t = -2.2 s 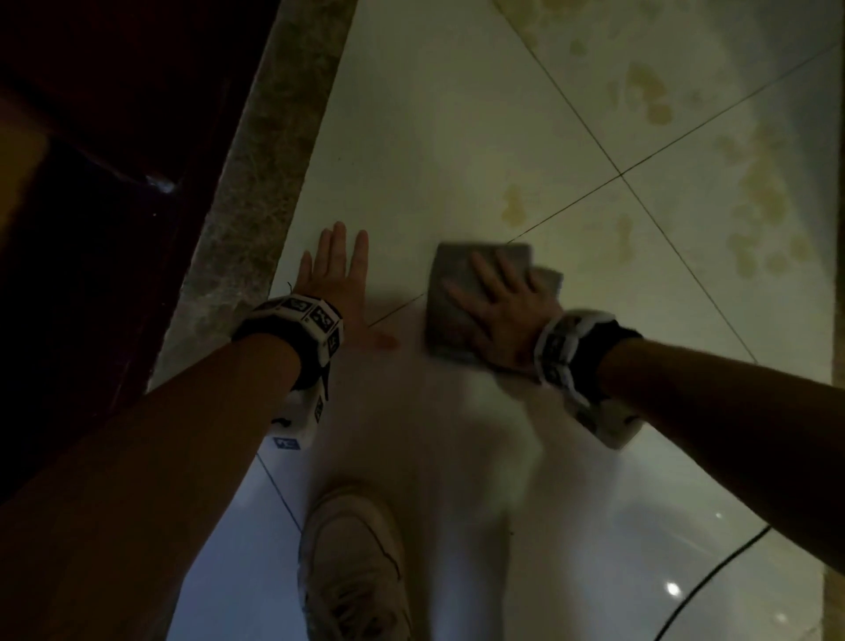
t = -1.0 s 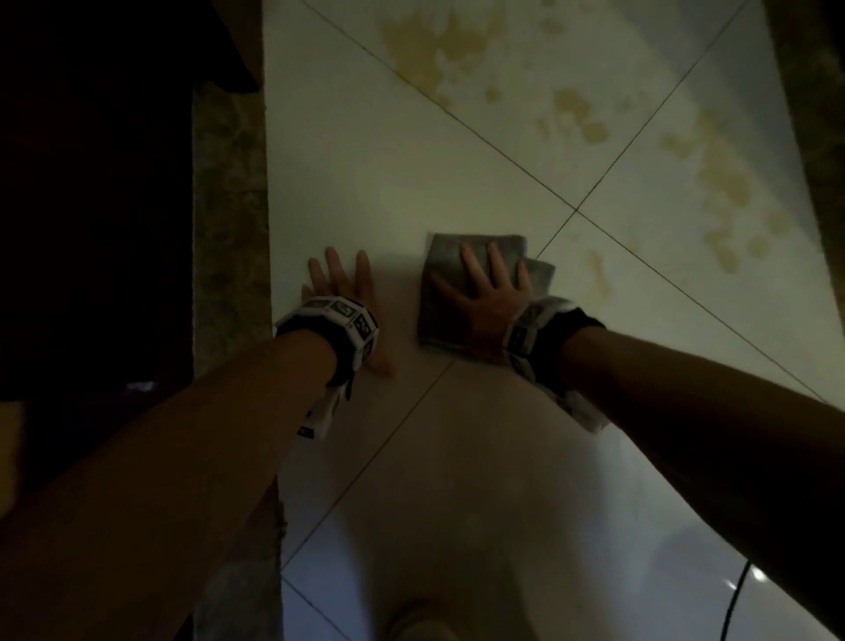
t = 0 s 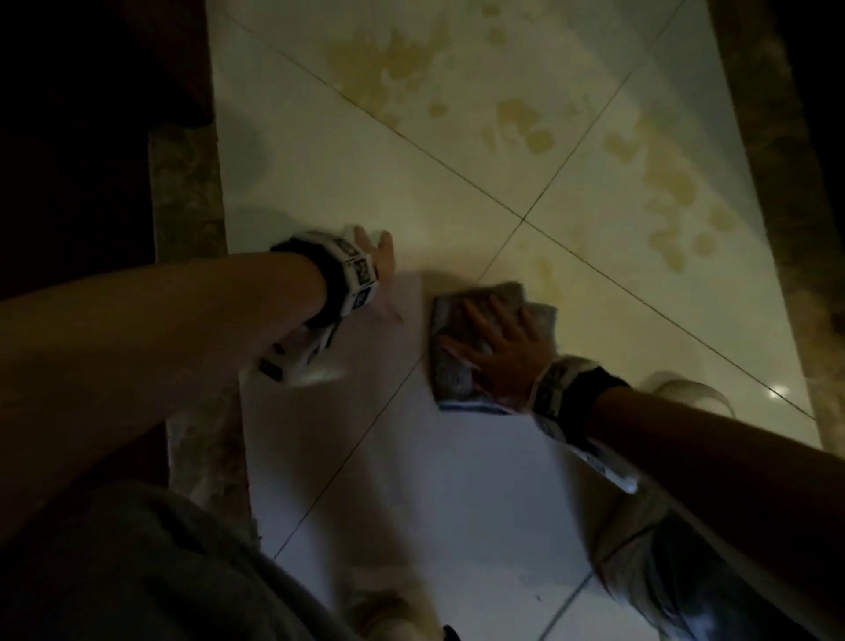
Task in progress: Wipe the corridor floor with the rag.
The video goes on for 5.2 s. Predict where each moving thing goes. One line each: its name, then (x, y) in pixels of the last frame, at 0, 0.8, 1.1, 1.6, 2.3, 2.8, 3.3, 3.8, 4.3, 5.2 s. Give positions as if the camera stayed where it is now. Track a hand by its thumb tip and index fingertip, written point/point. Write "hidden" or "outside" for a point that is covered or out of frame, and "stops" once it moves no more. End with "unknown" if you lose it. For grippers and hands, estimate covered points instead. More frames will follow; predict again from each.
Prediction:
folded gray rag: (491, 348) (547, 318) (561, 313) (586, 336) (596, 335) (666, 283) (710, 261) (626, 286) (617, 267) (603, 230)
left hand: (402, 320)/(377, 237) (448, 336)/(403, 233) (445, 339)/(403, 235) (446, 339)/(407, 233) (513, 306)/(454, 213) (554, 283)/(448, 207) (536, 287)/(446, 206) unknown
right hand: (467, 393)/(451, 342) (521, 372)/(499, 309) (540, 351)/(513, 299) (563, 385)/(537, 323) (567, 366)/(549, 312) (604, 297)/(626, 242) (686, 256)/(674, 223) (604, 319)/(585, 265) (581, 310)/(568, 252) (586, 265)/(555, 222)

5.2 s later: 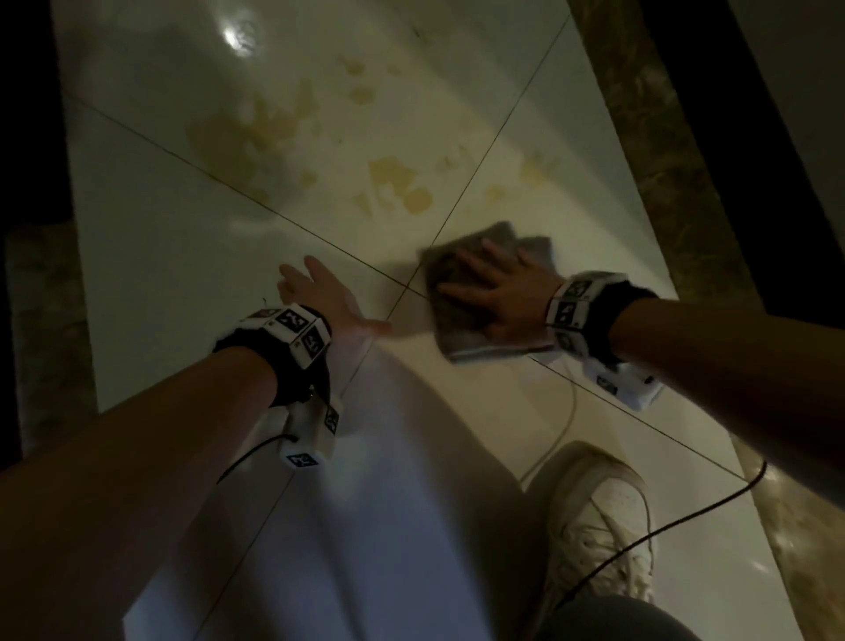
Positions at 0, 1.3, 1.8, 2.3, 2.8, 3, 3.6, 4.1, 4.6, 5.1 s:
folded gray rag: (488, 292) (453, 276) (455, 205) (407, 197) (352, 222) (348, 186) (315, 214) (292, 235) (276, 210) (264, 186)
right hand: (472, 334)/(441, 286) (446, 320)/(406, 289) (439, 265)/(402, 213) (407, 234)/(358, 211) (353, 271)/(306, 242) (348, 228)/(303, 199) (315, 262)/(270, 232) (292, 288)/(246, 259) (261, 276)/(225, 225) (238, 239)/(217, 192)

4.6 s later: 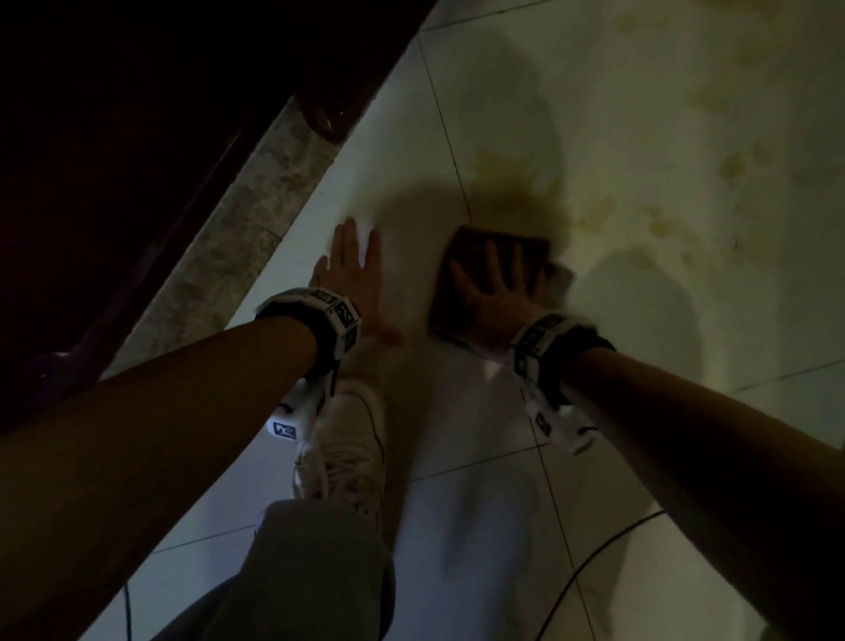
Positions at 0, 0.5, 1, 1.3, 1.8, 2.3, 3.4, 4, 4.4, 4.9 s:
folded gray rag: (496, 293) (503, 260) (525, 232) (456, 268) (448, 265) (447, 241) (549, 215) (546, 295) (588, 243) (613, 267)
left hand: (405, 341)/(372, 228) (395, 336)/(349, 228) (393, 338)/(348, 228) (395, 335)/(347, 226) (392, 334)/(348, 225) (387, 334)/(348, 224) (402, 331)/(365, 227) (454, 332)/(447, 222) (462, 292)/(465, 177) (532, 263)/(584, 163)
right hand: (439, 332)/(447, 264) (445, 282)/(461, 227) (476, 249)/(488, 199) (430, 314)/(412, 254) (427, 318)/(399, 258) (413, 294)/(394, 229) (516, 228)/(514, 182) (502, 323)/(504, 266) (540, 263)/(555, 208) (575, 272)/(588, 222)

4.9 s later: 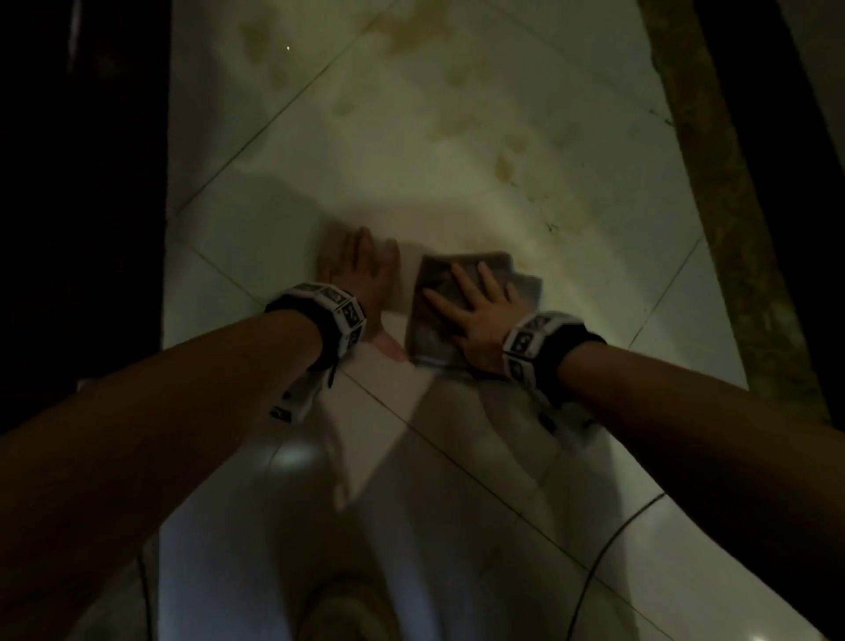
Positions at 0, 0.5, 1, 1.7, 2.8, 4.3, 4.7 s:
folded gray rag: (470, 315) (495, 341) (515, 256) (572, 249) (540, 271) (534, 180) (503, 211)
left hand: (404, 356)/(388, 242) (385, 309)/(380, 200) (422, 299)/(392, 190) (423, 293)/(387, 184) (419, 295)/(382, 183) (421, 293)/(389, 192) (415, 303)/(393, 192)
right hand: (444, 339)/(425, 290) (457, 369)/(453, 314) (480, 277)/(477, 223) (532, 266)/(541, 213) (517, 311)/(497, 254) (504, 200)/(495, 158) (479, 233)/(459, 198)

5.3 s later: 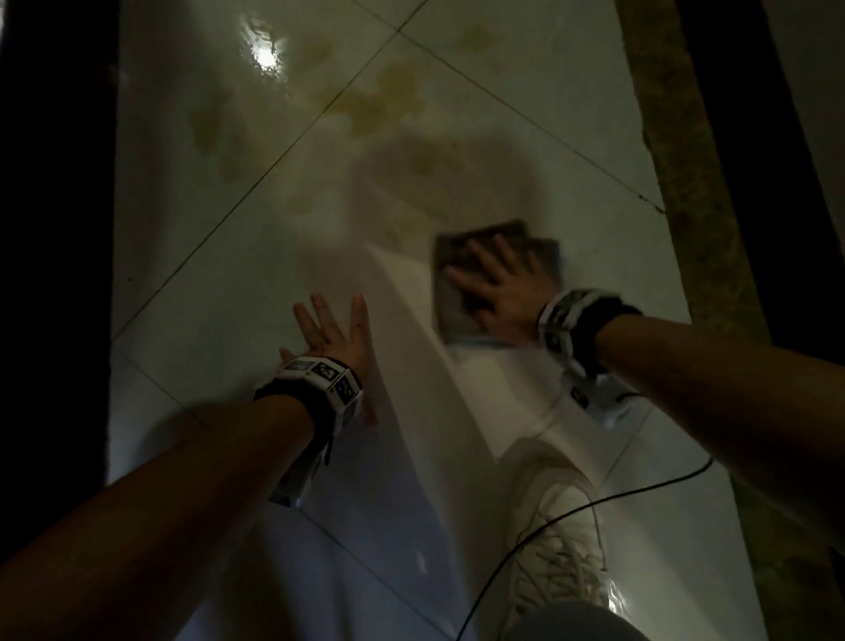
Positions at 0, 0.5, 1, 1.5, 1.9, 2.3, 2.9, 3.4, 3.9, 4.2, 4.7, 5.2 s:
folded gray rag: (495, 286) (469, 293) (462, 259) (469, 221) (385, 291) (359, 252) (344, 244) (347, 239) (305, 238) (259, 287) (219, 262) (238, 304)
left hand: (355, 374)/(355, 295) (374, 418)/(352, 299) (328, 338)/(265, 264) (328, 334)/(242, 253) (327, 330)/(244, 255) (297, 291)/(247, 254) (312, 323)/(231, 269) (236, 335)/(201, 272) (221, 362)/(151, 295) (219, 364)/(150, 293) (213, 352)/(132, 285) (186, 344)/(106, 285)
right hand: (467, 308)/(451, 269) (457, 327)/(419, 286) (432, 298)/(408, 249) (438, 248)/(424, 202) (378, 331)/(335, 291) (351, 299)/(307, 259) (350, 302)/(291, 268) (356, 278)/(299, 257) (322, 282)/(262, 269) (275, 340)/(206, 316) (217, 320)/(178, 296) (272, 345)/(225, 334)

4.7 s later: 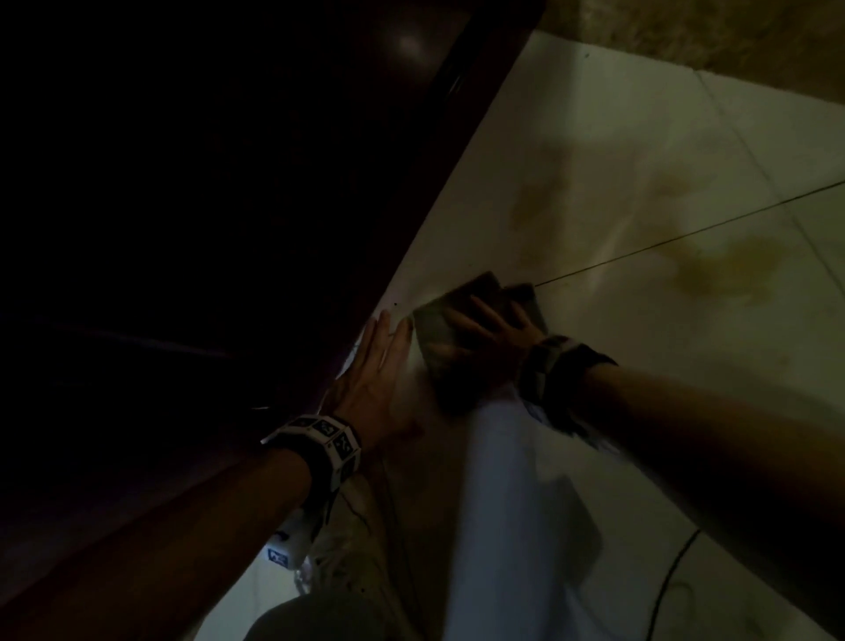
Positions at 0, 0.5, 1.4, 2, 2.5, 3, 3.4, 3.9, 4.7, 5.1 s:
folded gray rag: (478, 341) (464, 377) (629, 308) (596, 285) (578, 275) (555, 299) (556, 258) (556, 212) (640, 305) (668, 372)
left hand: (427, 415)/(401, 320) (425, 415)/(387, 314) (500, 394)/(468, 283) (479, 388)/(458, 275) (489, 371)/(469, 253) (491, 366)/(469, 250) (487, 353)/(469, 251) (480, 335)/(469, 255) (526, 376)/(512, 261) (586, 380)/(585, 264)
right hand: (449, 394)/(426, 347) (476, 439)/(437, 393) (578, 340)/(575, 282) (547, 318)/(542, 261) (546, 320)/(529, 264) (534, 350)/(505, 295) (513, 305)/(500, 250) (512, 246)/(507, 200) (597, 338)/(589, 278) (639, 403)/(619, 343)

